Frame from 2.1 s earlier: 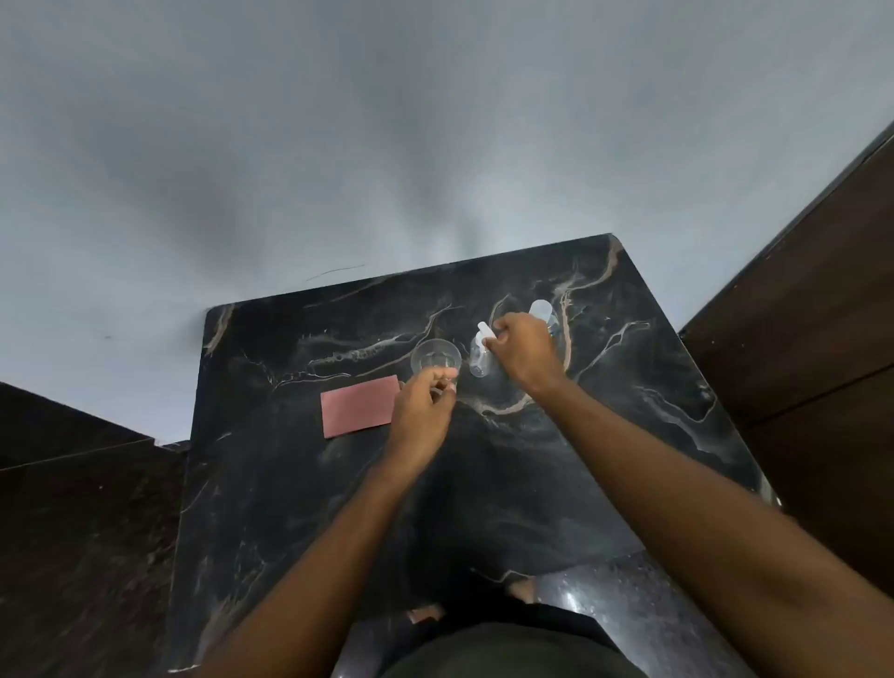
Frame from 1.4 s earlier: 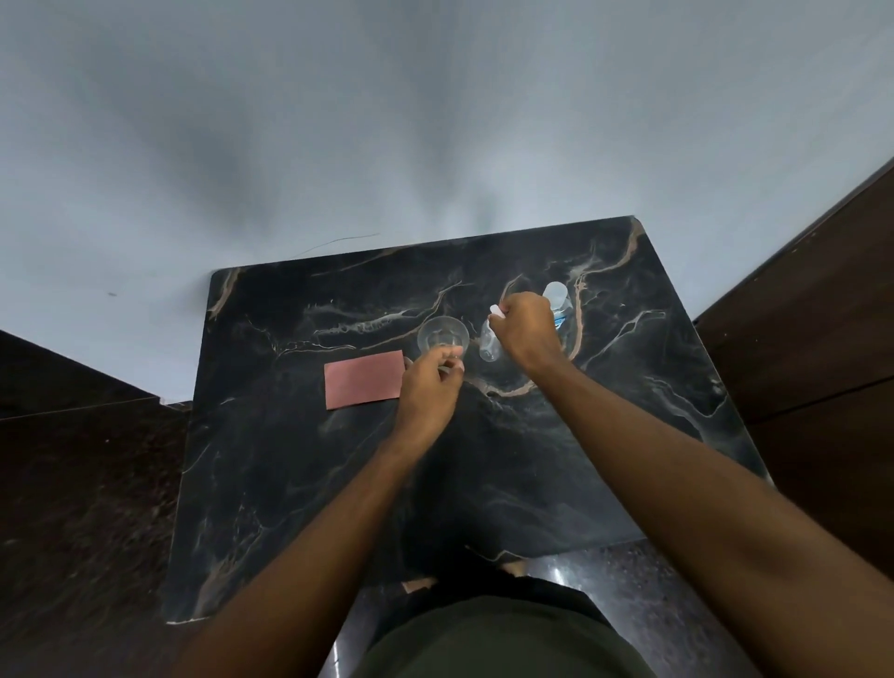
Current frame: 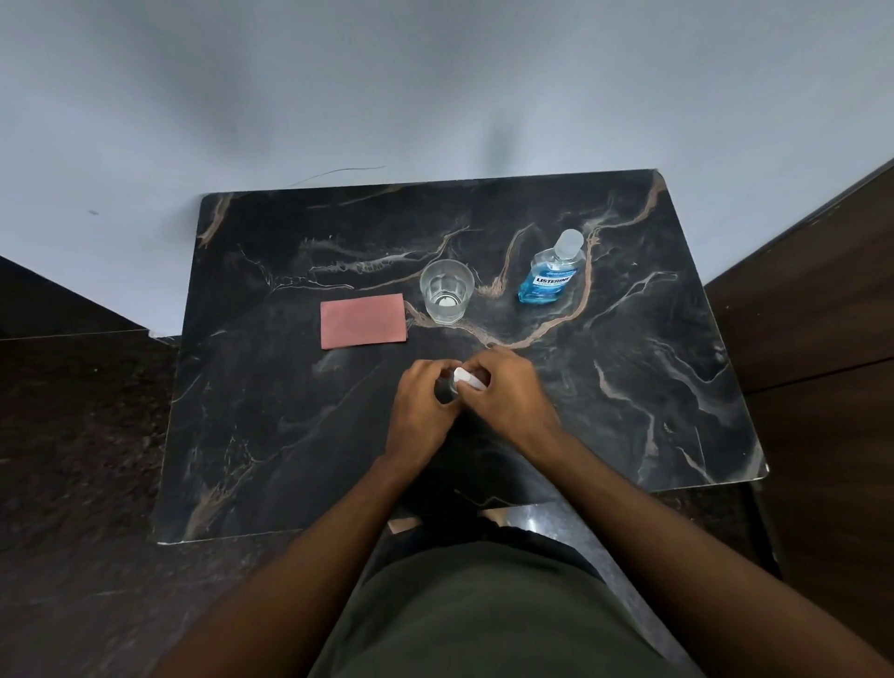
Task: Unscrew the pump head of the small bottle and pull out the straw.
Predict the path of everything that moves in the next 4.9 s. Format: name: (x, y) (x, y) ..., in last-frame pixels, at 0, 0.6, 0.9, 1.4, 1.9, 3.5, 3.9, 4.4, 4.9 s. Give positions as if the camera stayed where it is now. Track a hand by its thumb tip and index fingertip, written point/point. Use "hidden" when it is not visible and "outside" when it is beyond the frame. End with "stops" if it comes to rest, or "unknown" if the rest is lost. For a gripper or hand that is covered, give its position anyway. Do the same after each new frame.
Listerine mouthwash bottle: (548, 278) (548, 278) (548, 278) (571, 264) (558, 296) (504, 373) (511, 382) stops
translucent mouthwash cap: (568, 245) (568, 245) (568, 245) (566, 243) (559, 275) (526, 355) hidden hidden hidden
left hand: (470, 390)/(462, 368) (468, 399)/(456, 358) (472, 385)/(453, 330) (496, 341)/(484, 314) (480, 333)/(479, 321) (479, 402)/(458, 358) (487, 401)/(459, 354) (487, 403)/(462, 358) (488, 402)/(472, 375)
right hand: (462, 382)/(467, 376) (527, 330)/(524, 326) (574, 268)/(584, 259) (551, 248)/(572, 236) (542, 286)/(558, 271) (504, 377)/(521, 311) (483, 373)/(459, 337) (469, 398)/(454, 371) (475, 407)/(472, 387)

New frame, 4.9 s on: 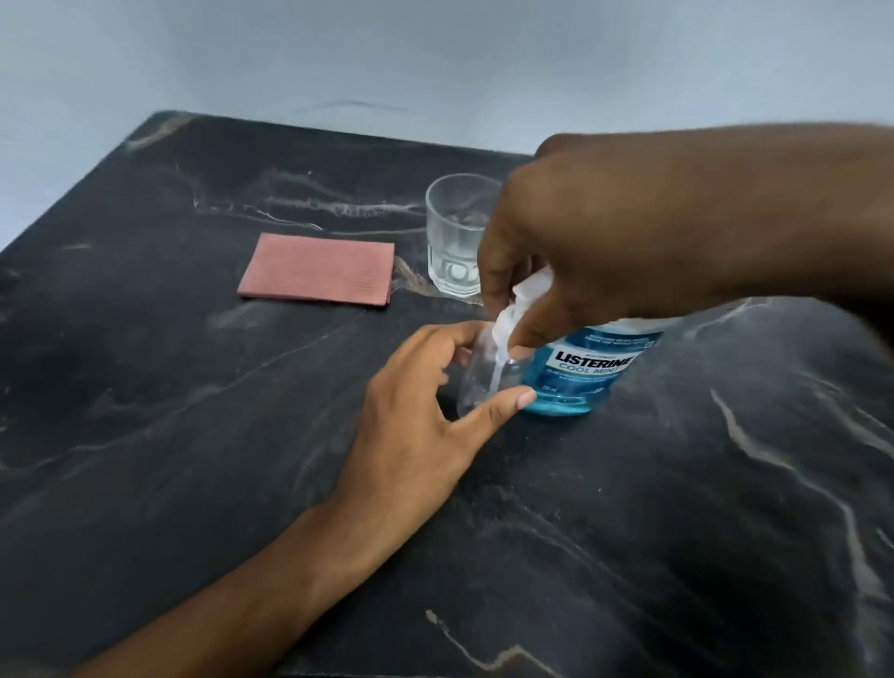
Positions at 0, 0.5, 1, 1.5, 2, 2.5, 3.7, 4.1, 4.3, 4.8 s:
white pump head with straw: (517, 308) (507, 314) (503, 307) (506, 304) (507, 294) (510, 287) (516, 294) stops
Listerine mouthwash bottle: (590, 358) (590, 358) (590, 358) (590, 358) (590, 358) (590, 358) (590, 358) (590, 358) (619, 390) (628, 394)
translucent mouthwash cap: hidden (656, 286) (656, 286) (656, 286) (656, 286) (656, 286) (652, 267) (686, 303) (700, 311) (704, 290)
left hand: (533, 393)/(502, 337) (516, 379)/(491, 335) (511, 378)/(488, 335) (509, 378)/(494, 340) (507, 376)/(486, 344) (507, 372)/(484, 354) (515, 405)/(430, 284) (665, 369)/(610, 251) (653, 355)/(608, 288) (656, 350)/(611, 283)
right hand: (511, 379)/(507, 335) (483, 347)/(498, 310) (477, 338)/(495, 303) (475, 341)/(491, 302) (465, 321)/(527, 284) (466, 352)/(536, 284) (584, 286)/(655, 273) (609, 304)/(686, 298) (624, 317)/(709, 307) (654, 330)/(641, 249)

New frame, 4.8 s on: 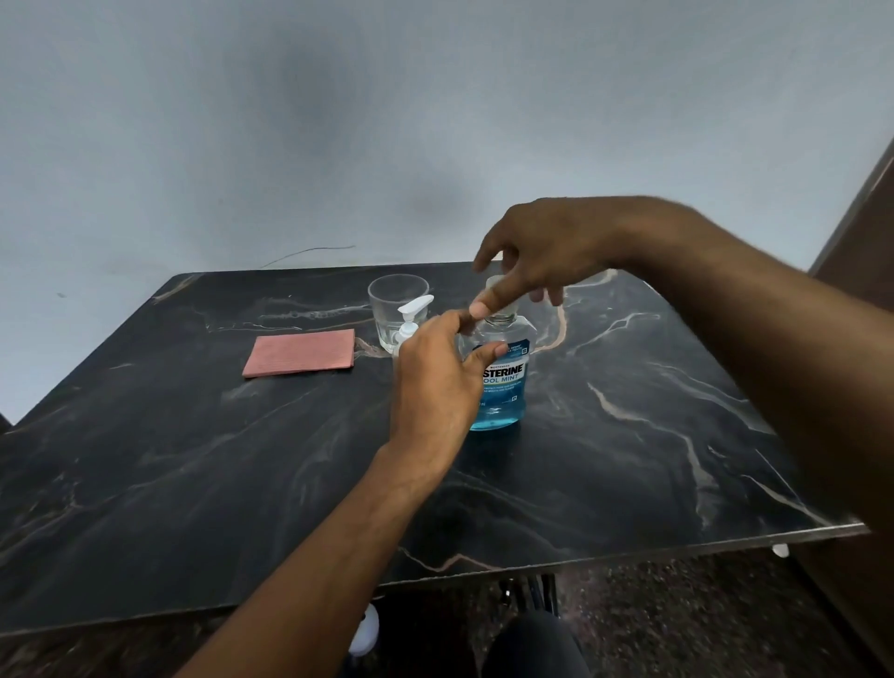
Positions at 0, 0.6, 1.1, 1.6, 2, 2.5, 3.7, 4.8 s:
small clear plastic bottle: hidden hidden hidden hidden hidden hidden (408, 383) (387, 382)
white pump head with straw: (411, 316) (411, 316) (411, 316) (411, 316) (411, 316) (411, 316) (400, 322) (377, 316)
translucent mouthwash cap: (500, 294) (503, 286) (509, 278) (550, 280) (574, 355) (548, 438) (533, 451) (533, 451)
left hand: (502, 338)/(472, 308) (507, 343)/(474, 306) (509, 345)/(476, 308) (511, 343)/(473, 304) (504, 357)/(468, 303) (488, 374)/(457, 317) (436, 364)/(403, 355) (402, 366)/(388, 354)
right hand: (475, 314)/(477, 284) (500, 303)/(485, 289) (497, 282)/(497, 280) (551, 293)/(549, 256) (561, 363)/(560, 343) (536, 454)/(543, 416) (397, 318)/(410, 326) (356, 339)/(389, 322)

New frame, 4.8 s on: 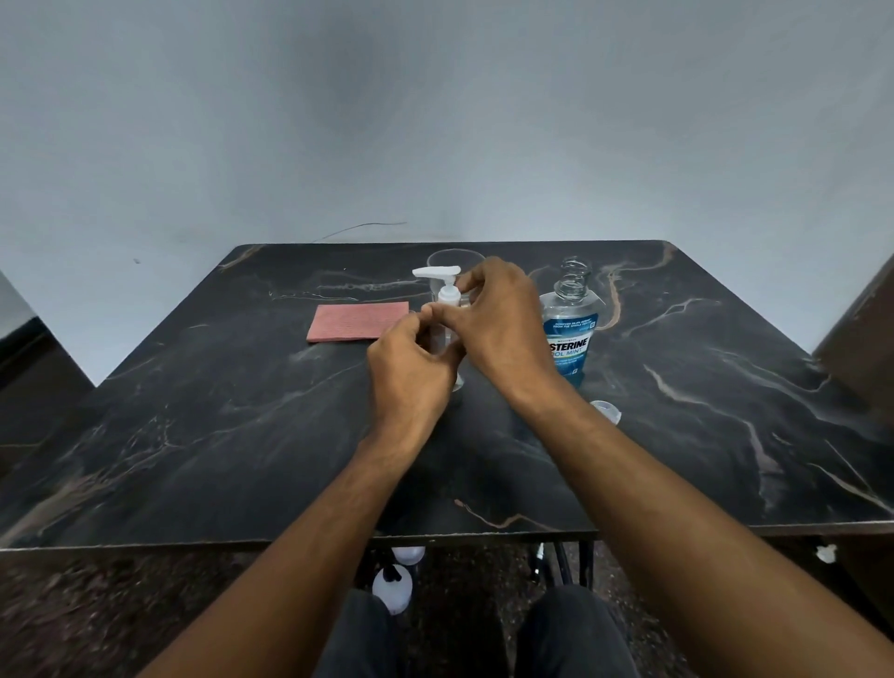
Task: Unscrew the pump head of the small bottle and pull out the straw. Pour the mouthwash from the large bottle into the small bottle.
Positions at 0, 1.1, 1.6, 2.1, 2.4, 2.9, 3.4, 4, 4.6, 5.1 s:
small clear plastic bottle: (450, 350) (443, 351) (423, 343) (409, 341) (399, 341) (399, 351) (413, 359) (422, 361) (454, 367) (469, 371)
white pump head with straw: (446, 284) (455, 285) (462, 272) (471, 252) (470, 248) (440, 355) (442, 369) (447, 371) (370, 347) (370, 347)
left hand: (465, 335)/(451, 322) (472, 340)/(446, 326) (446, 338)/(416, 317) (433, 336)/(408, 326) (423, 336)/(399, 331) (422, 345)/(402, 330) (433, 350)/(415, 344) (443, 351)/(429, 337) (480, 363)/(452, 343) (499, 365)/(467, 341)
right hand: (426, 305)/(457, 290) (435, 307)/(437, 269) (452, 277)/(468, 257) (476, 253)/(486, 226) (476, 241)/(493, 235) (452, 356)/(453, 365) (452, 372)/(447, 368) (467, 372)/(456, 373) (569, 369)/(584, 364) (508, 340)/(606, 288)

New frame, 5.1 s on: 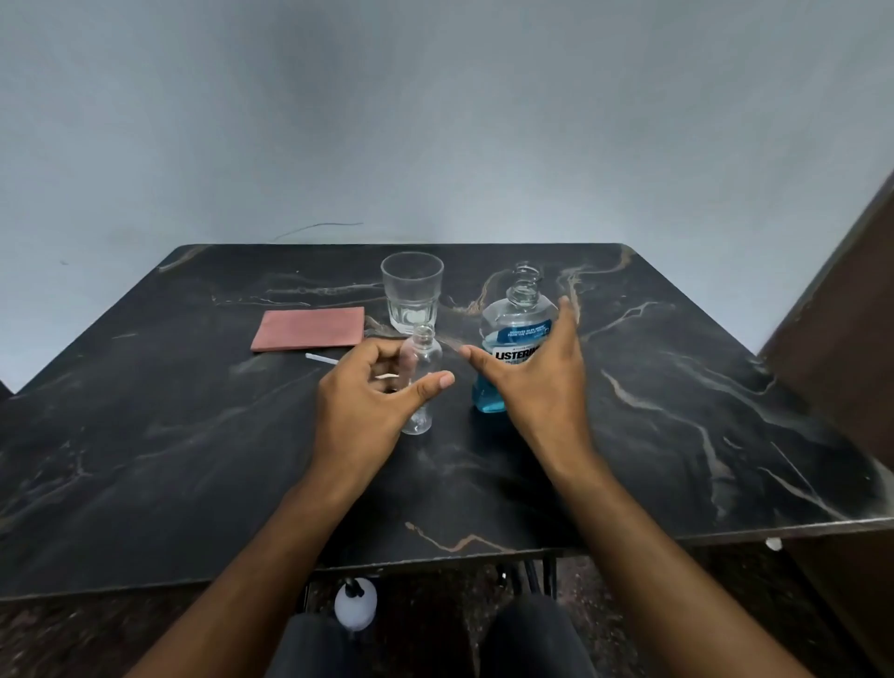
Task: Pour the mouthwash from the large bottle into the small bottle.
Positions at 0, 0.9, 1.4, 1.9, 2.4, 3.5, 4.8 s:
small clear plastic bottle: (419, 380) (428, 342) (427, 348) stops
Listerine mouthwash bottle: (514, 344) (503, 300) (503, 301) (502, 298) (506, 294) (511, 287) (509, 283)
left hand: (449, 374)/(417, 349) (464, 341)/(429, 305) (459, 346)/(424, 311) (461, 351)/(423, 318) stops
right hand: (460, 347)/(560, 292) (486, 348)/(514, 255) (508, 342)/(513, 251) (516, 343)/(507, 251) (521, 342)/(512, 248) (529, 334)/(511, 246) (532, 327)/(508, 240)

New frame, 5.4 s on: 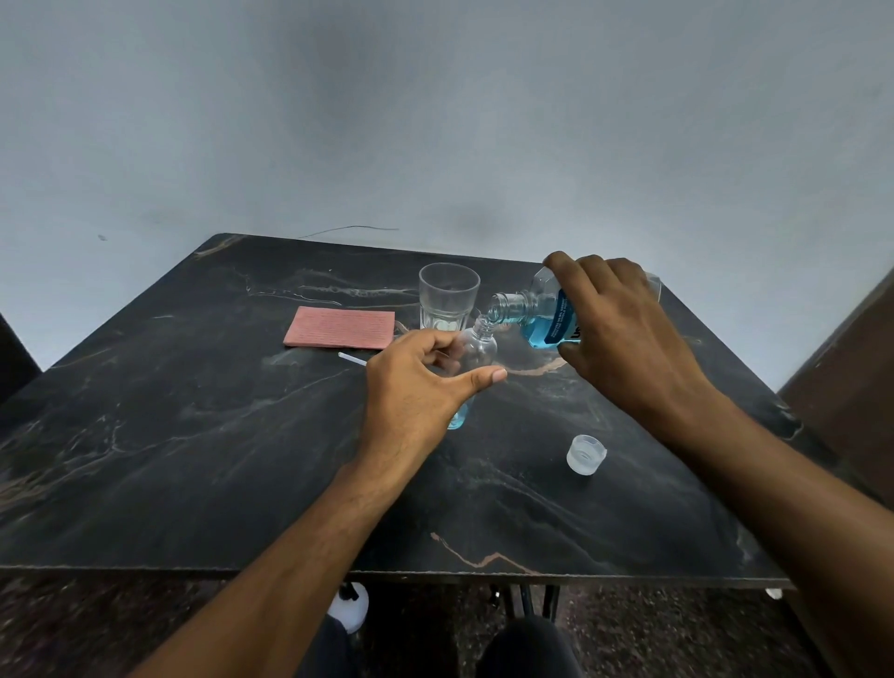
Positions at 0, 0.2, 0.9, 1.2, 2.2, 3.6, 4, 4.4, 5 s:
right hand: (571, 349)/(556, 265) (569, 349)/(556, 263) (572, 345)/(557, 260) (569, 344)/(553, 259) (574, 340)/(555, 259) (578, 335)/(559, 254) (583, 331)/(560, 252) (580, 333)/(559, 251) (588, 326)/(563, 251)

